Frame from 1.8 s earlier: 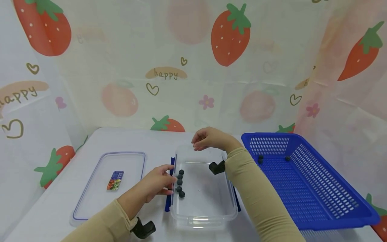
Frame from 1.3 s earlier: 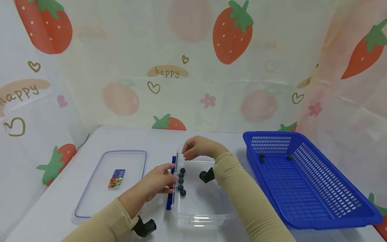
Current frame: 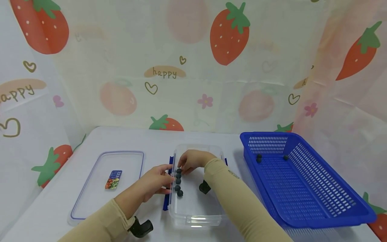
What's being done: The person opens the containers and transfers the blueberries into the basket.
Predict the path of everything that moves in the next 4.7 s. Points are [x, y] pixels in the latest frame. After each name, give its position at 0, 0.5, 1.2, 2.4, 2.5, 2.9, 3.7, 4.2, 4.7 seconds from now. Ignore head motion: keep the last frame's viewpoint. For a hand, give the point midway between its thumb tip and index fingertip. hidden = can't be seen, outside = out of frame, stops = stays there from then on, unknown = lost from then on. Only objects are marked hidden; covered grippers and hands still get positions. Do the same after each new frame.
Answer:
blueberry: [179, 171] [179, 166] [179, 160] [213, 134] [220, 133] [248, 135] [260, 144] hidden hidden
right hand: [179, 166] [178, 163] [179, 158] [211, 134] [217, 134] [242, 135] [254, 143] [255, 144] [247, 136]

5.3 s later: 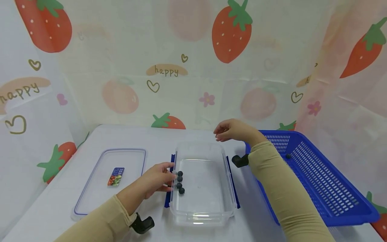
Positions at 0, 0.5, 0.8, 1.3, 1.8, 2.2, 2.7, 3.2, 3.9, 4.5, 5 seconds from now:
blueberry: [180, 173] [180, 173] [180, 173] [180, 173] [180, 173] [180, 171] [179, 168] [181, 164] [191, 144] [236, 132] [255, 137]
right hand: [212, 136] [188, 146] [182, 153] [181, 163] [181, 168] [181, 166] [179, 165] [180, 162] [190, 144] [231, 134] [249, 137]

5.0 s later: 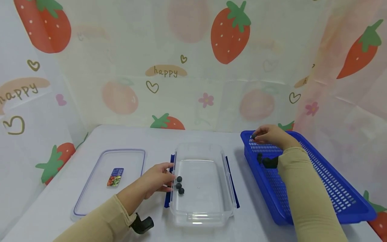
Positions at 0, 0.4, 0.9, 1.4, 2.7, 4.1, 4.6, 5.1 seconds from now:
blueberry: [179, 179] [179, 179] [179, 179] [179, 179] [179, 179] [179, 167] [184, 151] [215, 131]
right hand: [248, 137] [250, 140] [249, 137] [224, 130] [178, 167] [179, 165] [183, 151] [212, 132]

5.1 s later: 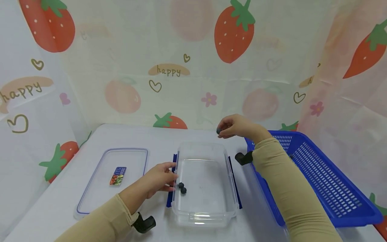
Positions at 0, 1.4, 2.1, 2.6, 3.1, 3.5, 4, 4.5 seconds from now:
right hand: [215, 132] [255, 139] [233, 130] [202, 145] [185, 163] [181, 173] [182, 177] [182, 178]

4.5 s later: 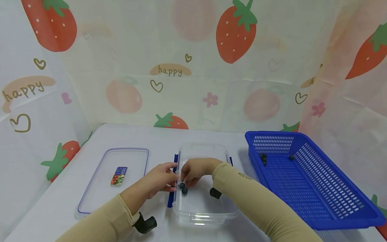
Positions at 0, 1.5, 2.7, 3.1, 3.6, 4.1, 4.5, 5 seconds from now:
blueberry: [182, 186] [201, 142] [264, 142] hidden hidden hidden hidden hidden
right hand: [183, 178] [198, 143] [258, 143] [258, 146] [253, 135] [219, 133] [193, 150] [183, 167]

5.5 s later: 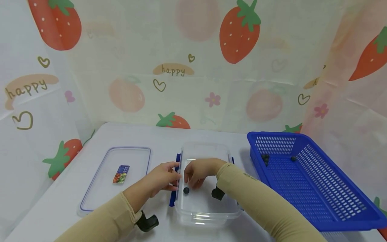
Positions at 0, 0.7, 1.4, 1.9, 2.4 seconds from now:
blueberry: [186, 190] [184, 183] [185, 173] [196, 152] [241, 130]
right hand: [186, 180] [185, 180] [184, 170] [195, 152] [235, 132]

